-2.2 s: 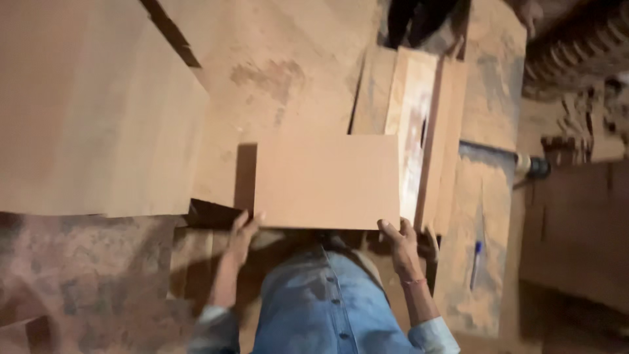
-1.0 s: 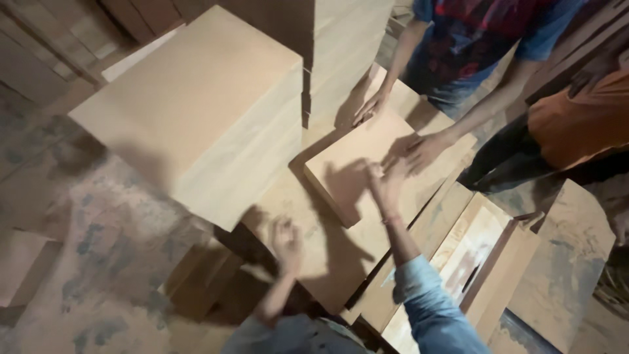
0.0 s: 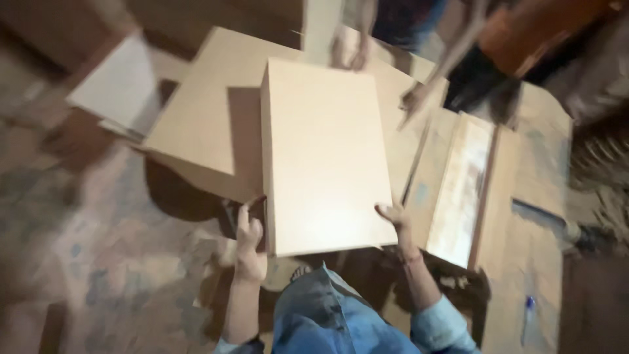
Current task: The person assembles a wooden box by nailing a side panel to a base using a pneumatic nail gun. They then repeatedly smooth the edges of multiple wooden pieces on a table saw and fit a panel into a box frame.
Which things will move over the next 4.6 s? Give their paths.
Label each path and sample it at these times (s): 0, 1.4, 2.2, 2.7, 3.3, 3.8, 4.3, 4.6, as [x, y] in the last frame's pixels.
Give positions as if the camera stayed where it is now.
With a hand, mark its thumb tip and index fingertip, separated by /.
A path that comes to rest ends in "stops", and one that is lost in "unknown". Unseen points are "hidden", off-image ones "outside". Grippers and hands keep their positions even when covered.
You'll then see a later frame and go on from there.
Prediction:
light wooden box: [326, 157] [485, 223] [500, 120] [502, 110] [508, 244] [503, 225] [517, 149] [519, 128]
left hand: [260, 225]/[260, 198] [510, 242]/[491, 198] [522, 115]/[505, 94] [517, 101]/[508, 89] [490, 248]/[477, 222] [482, 246]/[472, 214] [503, 166]/[494, 151] [508, 134]/[499, 122]
right hand: [378, 206]/[370, 187] [532, 283]/[543, 277] [508, 122]/[548, 100] [505, 134]/[552, 114] [529, 287]/[624, 298] [539, 228]/[598, 200] [549, 134]/[605, 103] [554, 100]/[595, 74]

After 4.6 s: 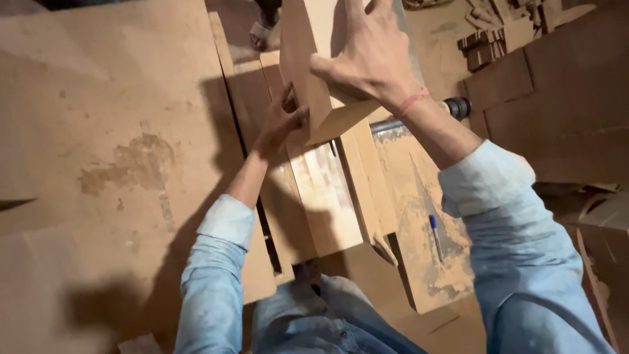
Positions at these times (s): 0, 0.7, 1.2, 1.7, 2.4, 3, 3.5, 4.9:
light wooden box: [329, 54] [332, 206] [365, 255] [348, 180] [304, 27] [364, 186] [385, 242] [334, 69]
left hand: [308, 107]/[297, 74] [283, 216]/[293, 182] [354, 282]/[336, 239] [334, 214]/[319, 181] [279, 47]/[277, 36] [339, 256]/[318, 208] [355, 279]/[334, 229] [314, 137]/[303, 102]
right hand: [318, 60]/outside [331, 303]/[395, 283] outside/[412, 315] [350, 259]/[386, 201] [293, 57]/outside [339, 282]/[392, 257] outside/[456, 316] [331, 115]/[381, 29]

